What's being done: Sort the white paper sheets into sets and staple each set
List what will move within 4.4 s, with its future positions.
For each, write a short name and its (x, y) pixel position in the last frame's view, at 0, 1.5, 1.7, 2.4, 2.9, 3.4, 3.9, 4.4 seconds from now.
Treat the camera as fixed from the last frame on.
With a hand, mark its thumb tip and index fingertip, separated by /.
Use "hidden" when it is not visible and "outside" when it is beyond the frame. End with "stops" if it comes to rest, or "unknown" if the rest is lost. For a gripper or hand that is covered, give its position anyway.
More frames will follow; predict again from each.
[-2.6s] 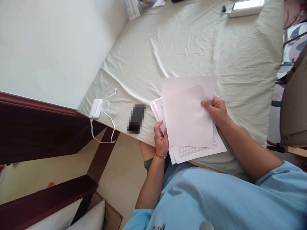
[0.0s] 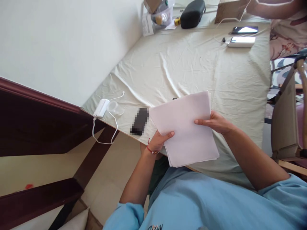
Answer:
stack of white paper sheets: (186, 129) (192, 144) (191, 143) (189, 143) stops
left hand: (173, 131)/(171, 122) (180, 129)/(180, 127) (179, 130)/(180, 127) (176, 129)/(178, 127) (165, 124)/(172, 123) (165, 125)/(170, 127) (163, 124)/(168, 126) (165, 125)/(171, 123)
right hand: (196, 123)/(193, 120) (176, 112)/(175, 115) (174, 114)/(175, 116) (172, 112)/(172, 117) (172, 113)/(172, 117) (172, 114)/(171, 117) (170, 113)/(171, 117) (166, 116)/(166, 117)

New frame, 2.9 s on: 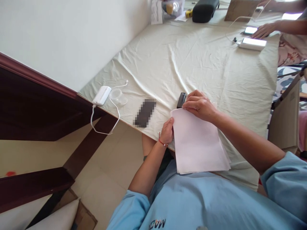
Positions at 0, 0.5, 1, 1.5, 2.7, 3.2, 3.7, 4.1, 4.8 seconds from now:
left hand: (174, 116)/(179, 117) (173, 118)/(177, 121) (171, 117)/(175, 119) (174, 118)/(179, 116) (178, 124)/(175, 121) (177, 124)/(175, 122) (175, 122)/(174, 121) (179, 118)/(176, 117) (183, 111)/(179, 109)
right hand: (184, 106)/(182, 110) (183, 107)/(181, 110) (181, 106)/(180, 111) (176, 109)/(174, 111) (203, 109)/(205, 96) (201, 108)/(199, 112) (204, 105)/(206, 113) (208, 104)/(212, 112) (213, 104)/(208, 108)

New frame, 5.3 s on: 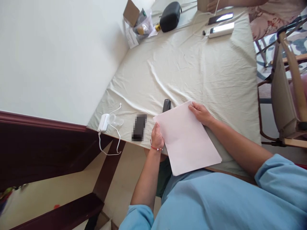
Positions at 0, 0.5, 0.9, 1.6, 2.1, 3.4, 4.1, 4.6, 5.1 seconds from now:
left hand: (158, 120)/(161, 119) (160, 123)/(161, 122) (159, 123)/(158, 119) (158, 123)/(159, 120) (160, 122)/(159, 121) (164, 120)/(162, 124) (165, 118)/(164, 121) (160, 116)/(161, 118) (161, 100)/(165, 102)

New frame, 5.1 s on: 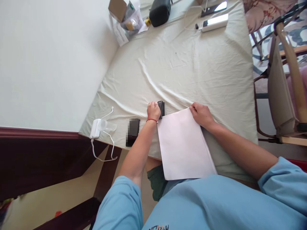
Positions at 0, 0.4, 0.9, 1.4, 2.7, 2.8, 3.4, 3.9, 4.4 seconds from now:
stack of white paper sheets: (185, 145) (186, 145) (183, 147) (192, 140) (177, 127) stops
left hand: (153, 102)/(158, 104) (153, 104)/(157, 105) (144, 127)/(143, 126) (169, 140)/(170, 133) (155, 132)/(154, 135) (153, 132)/(154, 135) (153, 131)/(154, 131) (156, 132)/(156, 135) (151, 132)/(153, 137)
right hand: (191, 107)/(189, 110) (191, 108)/(189, 111) (185, 109)/(187, 112) (195, 105)/(197, 106) (187, 108)/(188, 107) (187, 107)/(188, 105) (187, 108)/(188, 108) stops

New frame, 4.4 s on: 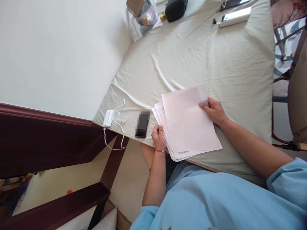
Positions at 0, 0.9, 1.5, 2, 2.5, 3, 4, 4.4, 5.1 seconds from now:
stack of white paper sheets: (189, 123) (196, 119) (193, 122) (190, 123) (189, 124) (193, 118) (189, 124) (190, 120) (188, 124)
left hand: (161, 125)/(161, 130) (162, 125)/(164, 124) (163, 125)/(164, 124) (166, 125)/(164, 125) (163, 125)/(158, 126) (163, 125)/(163, 124) (166, 125)/(164, 126) (165, 125)/(162, 126) (164, 124)/(157, 119)
right hand: (198, 104)/(201, 105) (204, 98)/(205, 96) (201, 100)/(202, 99) (199, 102)/(201, 101) (197, 106)/(201, 106) (204, 99)/(206, 97) (197, 105)/(201, 106) (204, 99)/(205, 98) (198, 104)/(207, 108)

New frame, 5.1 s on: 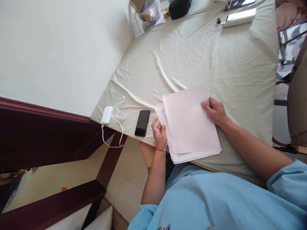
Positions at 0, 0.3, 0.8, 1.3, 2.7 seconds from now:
stack of white paper sheets: (189, 123) (189, 127) (187, 128) (193, 133) (192, 142)
left hand: (165, 123)/(158, 118) (162, 123)/(160, 120) (164, 126)/(163, 124) (173, 126)/(176, 126) (176, 129)/(175, 128)
right hand: (200, 104)/(209, 108) (199, 107)/(207, 112) (197, 108)/(199, 98) (199, 102)/(200, 91) (159, 128)/(156, 128)

